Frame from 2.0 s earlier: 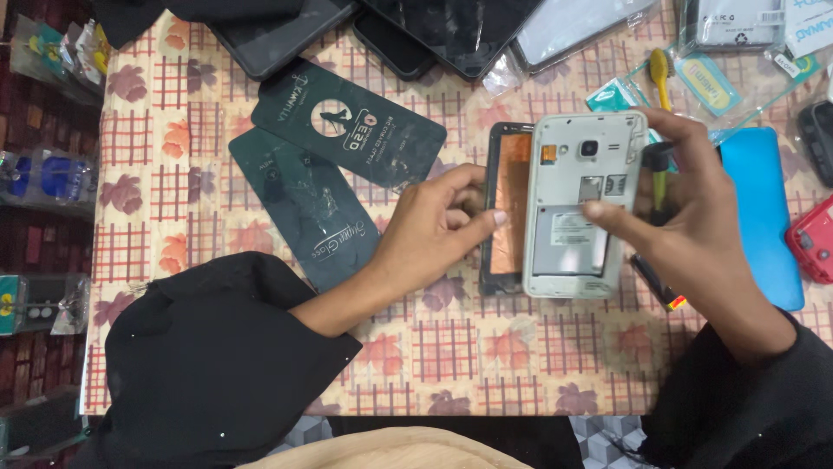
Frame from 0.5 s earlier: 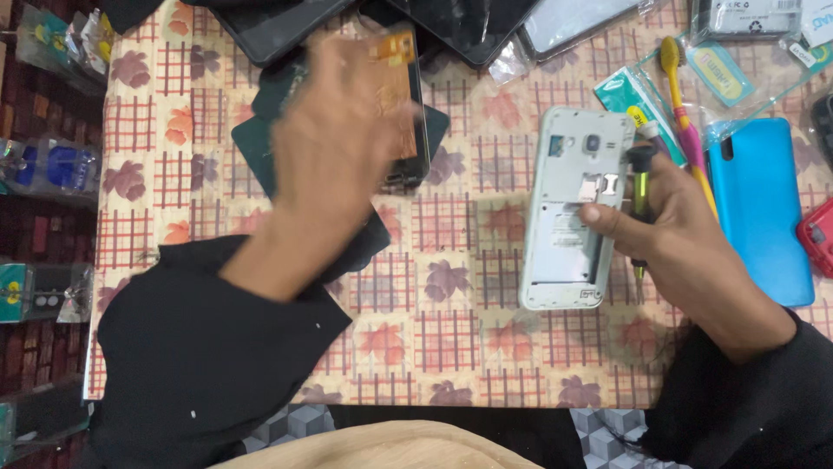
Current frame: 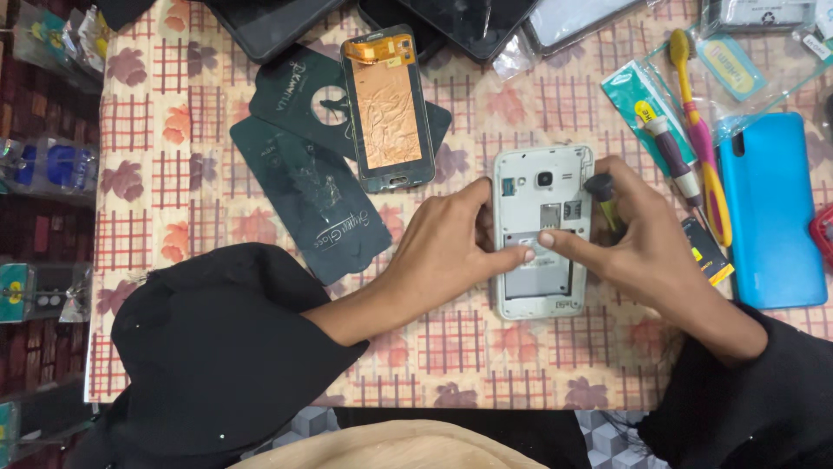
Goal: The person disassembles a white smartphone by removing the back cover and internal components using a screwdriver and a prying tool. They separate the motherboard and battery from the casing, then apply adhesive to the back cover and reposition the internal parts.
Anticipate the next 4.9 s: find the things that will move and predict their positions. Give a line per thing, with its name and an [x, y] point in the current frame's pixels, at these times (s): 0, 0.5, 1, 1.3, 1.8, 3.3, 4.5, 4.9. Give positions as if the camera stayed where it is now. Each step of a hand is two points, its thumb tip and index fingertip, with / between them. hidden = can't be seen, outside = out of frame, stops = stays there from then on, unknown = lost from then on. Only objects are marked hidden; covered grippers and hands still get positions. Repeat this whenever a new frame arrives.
white phone back frame: [543, 231] [540, 220] [537, 217] [536, 218] [537, 224] [465, 158] [476, 268] [514, 273]
black phone chassis with white label: [539, 254] [536, 248] [539, 243] [539, 245] [538, 241] [553, 170] stops
green and black screwdriver: [607, 206] [607, 196] [604, 189] [610, 191] [639, 176] [644, 167] [512, 206] [518, 205]
left hand: [523, 257]/[498, 220] [526, 241]/[493, 215] [524, 235]/[490, 210] [519, 238]/[487, 171] [516, 230]/[491, 132] [441, 167]/[419, 50] [435, 251]/[431, 254] [482, 263]/[465, 224]
right hand: [541, 238]/[573, 195] [546, 227]/[578, 183] [545, 224]/[584, 178] [551, 228]/[590, 176] [586, 194]/[586, 171] [614, 185]/[609, 137] [521, 212]/[476, 183] [511, 224]/[483, 191]

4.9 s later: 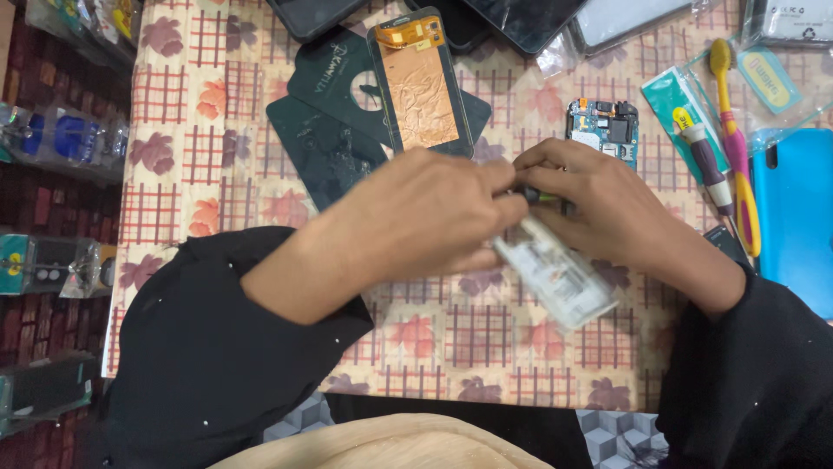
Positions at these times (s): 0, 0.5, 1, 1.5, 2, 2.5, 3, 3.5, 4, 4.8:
white phone back frame: [544, 261] [589, 122] [458, 47] [424, 64] [388, 99] stops
black phone chassis with white label: [604, 149] [604, 149] [604, 149] [584, 195] [574, 217] [556, 219] [548, 218] [552, 212] [552, 211] [548, 218]
blue motherboard: [601, 133] [601, 133] [601, 133] [588, 155] [565, 179] stops
L-shaped blue circuit board: [602, 244] [602, 244] [602, 244] [591, 260] [586, 283] stops
green and black screwdriver: [544, 197] [590, 178] [692, 145] [635, 210] [675, 181] [636, 147] [634, 212] [553, 302] [570, 286] [572, 326]
left hand: [507, 251]/[492, 211] [509, 214]/[521, 186] [467, 154]/[449, 111] [417, 136]/[363, 95] [526, 215]/[529, 148] [530, 231]/[549, 116] [518, 232]/[542, 172] [510, 245]/[533, 182] [517, 251]/[533, 182] [530, 227]/[529, 184]
right hand: [535, 216]/[509, 181] [551, 199]/[547, 188] [627, 165]/[636, 129] [600, 243]/[615, 205] [634, 187]/[622, 164] [593, 163]/[589, 136] [577, 227]/[576, 205] [552, 293]/[545, 269] [563, 297]/[550, 259] [575, 322]/[556, 290]

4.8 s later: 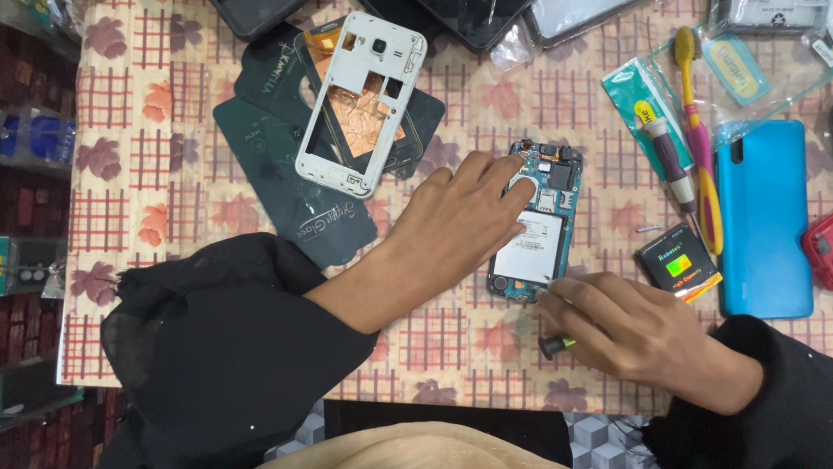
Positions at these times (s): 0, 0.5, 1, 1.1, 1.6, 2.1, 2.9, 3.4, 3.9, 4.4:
blue motherboard: [547, 182] [551, 183] [558, 157] [557, 138] [477, 103] [478, 108] [473, 125] stops
L-shaped blue circuit board: [530, 290] [521, 286] [521, 282] [524, 280] [587, 200] [592, 189] [606, 185] stops
green and black screwdriver: [562, 344] [551, 324] [552, 322] [556, 320] [616, 228] [629, 194] outside stops
yellow and pink toothbrush: [699, 141] [699, 141] [699, 141] [699, 141] [699, 141] [699, 141] [685, 135] [628, 184] [620, 177] [613, 184]
left hand: [519, 231]/[517, 187] [521, 211]/[551, 136] [530, 161]/[513, 147] [527, 149]/[506, 135] [439, 125]/[450, 94] [435, 138]/[462, 91] [498, 202]/[499, 137] [506, 249]/[507, 149] stops
right hand: [568, 326]/[547, 295] [540, 305]/[538, 276] [538, 305]/[540, 274] [543, 305]/[546, 271] [602, 229]/[603, 194] [631, 203]/[620, 162] [689, 161]/[712, 147] [652, 221]/[638, 198] [613, 205]/[600, 150] [603, 201]/[594, 159]

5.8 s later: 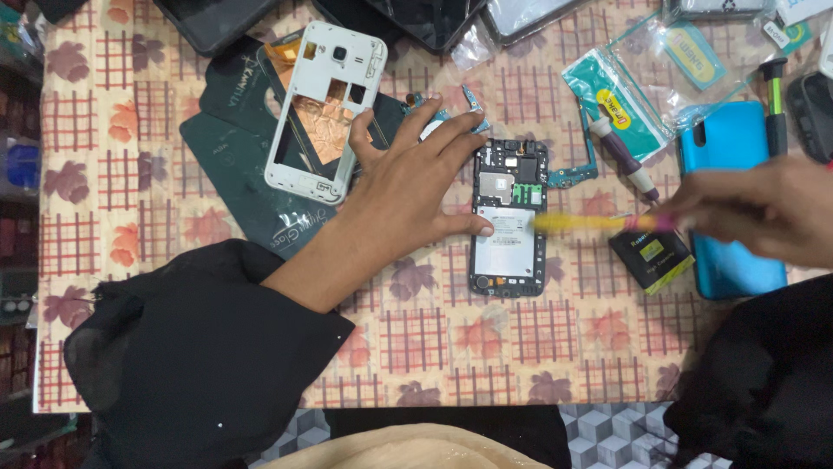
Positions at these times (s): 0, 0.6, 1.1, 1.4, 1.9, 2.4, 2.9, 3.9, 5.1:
black phone chassis with white label: [509, 218] [511, 211] [515, 228] [515, 228] [511, 242] [501, 248] [501, 247] [504, 253] [497, 253]
blue motherboard: [440, 124] [440, 124] [440, 124] [452, 141] [451, 147] [501, 212] [498, 210] [493, 218] [520, 207]
yellow and pink toothbrush: [644, 223] [599, 267] [719, 104] [708, 102] stops
left hand: [487, 240]/[480, 139] [486, 230]/[478, 134] [444, 179]/[415, 107] [440, 174]/[424, 112] [444, 183]/[411, 115] [471, 252]/[479, 182] [466, 242]/[485, 175] [461, 172]/[467, 167] [513, 208]/[488, 176]
right hand: [684, 234]/[665, 232] [631, 263]/[603, 249] [729, 124]/[749, 92] [553, 295]/[541, 246] [538, 333]/[514, 297] [541, 331]/[514, 303] [532, 339]/[515, 302] [544, 288]/[527, 240] [676, 158]/[670, 128]

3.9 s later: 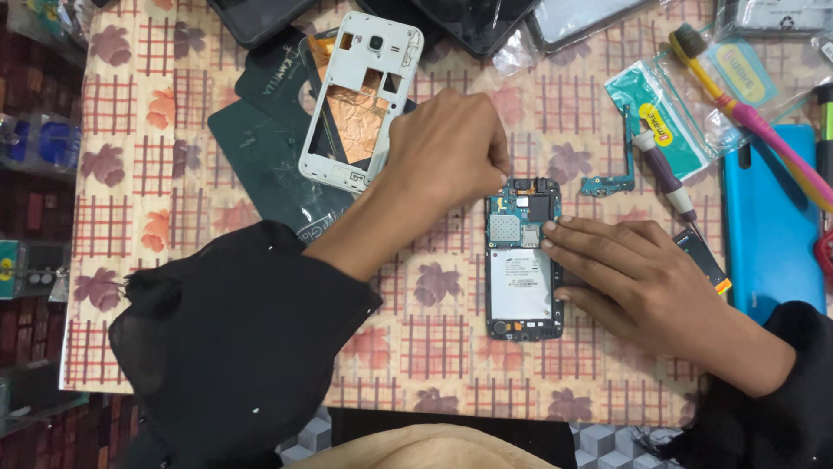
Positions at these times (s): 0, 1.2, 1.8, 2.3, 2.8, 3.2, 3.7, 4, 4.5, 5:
black phone chassis with white label: [525, 258] [518, 258] [528, 238] [527, 239] [527, 241] [527, 243] [527, 244] [530, 245] [538, 247] [539, 250]
blue motherboard: [521, 221] [552, 212] stops
L-shaped blue circuit board: [613, 184] [613, 184] [596, 238] [547, 329] [541, 331] [543, 314] [540, 312] [534, 313] [533, 313] [539, 314]
left hand: [487, 174]/[493, 170] [537, 213]/[514, 180] [509, 226]/[527, 170] [507, 229]/[521, 177] [508, 233]/[522, 181] [506, 234]/[519, 183] [510, 234]/[523, 185] [524, 284]/[527, 170] [517, 301]/[532, 161] [520, 302]/[533, 161]
right hand: [564, 296]/[549, 247] [711, 174]/[707, 142] [614, 245]/[610, 215] [595, 347]/[561, 308] [568, 341]/[560, 307] [575, 320]/[563, 293] [566, 324]/[555, 295] [574, 329]/[551, 302] [569, 334]/[549, 307] [572, 324]/[557, 302]

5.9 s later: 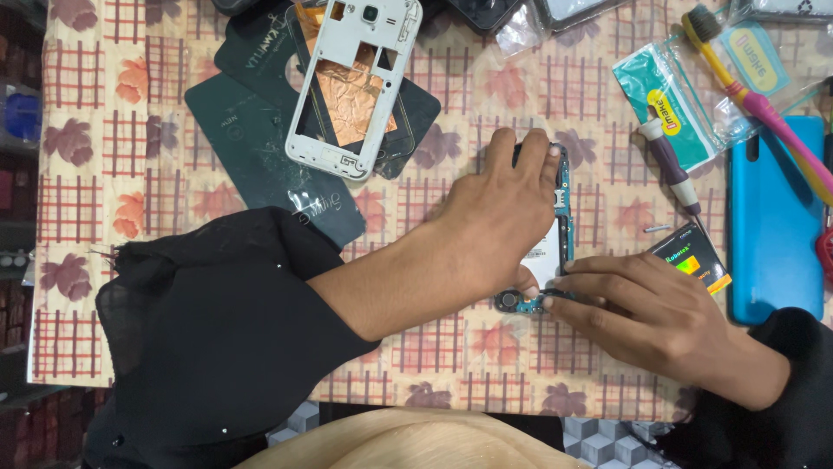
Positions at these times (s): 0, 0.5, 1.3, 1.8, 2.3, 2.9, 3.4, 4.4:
white phone back frame: [354, 82] [354, 82] [354, 82] [354, 82] [354, 82] [354, 82] [354, 82] [414, 99]
L-shaped blue circuit board: [535, 304] [535, 303] [542, 300] [536, 303] [552, 301] [555, 300] [560, 299] [562, 311]
purple and grey screwdriver: [669, 164] [669, 164] [669, 164] [669, 164] [669, 164] [669, 164] [669, 164] [733, 155]
left hand: [520, 294]/[535, 149] [516, 291]/[531, 153] [519, 298]/[530, 156] [521, 299]/[542, 148] [521, 303]/[536, 155] [533, 286]/[533, 159] [535, 257]/[542, 165] [416, 232]/[372, 70]
right hand: [574, 323]/[553, 300] [582, 322]/[552, 296] [579, 317]/[554, 294] [573, 316]/[555, 295] [582, 278]/[579, 235] [588, 272]/[583, 231] [636, 263]/[582, 222] [727, 182]/[793, 120]

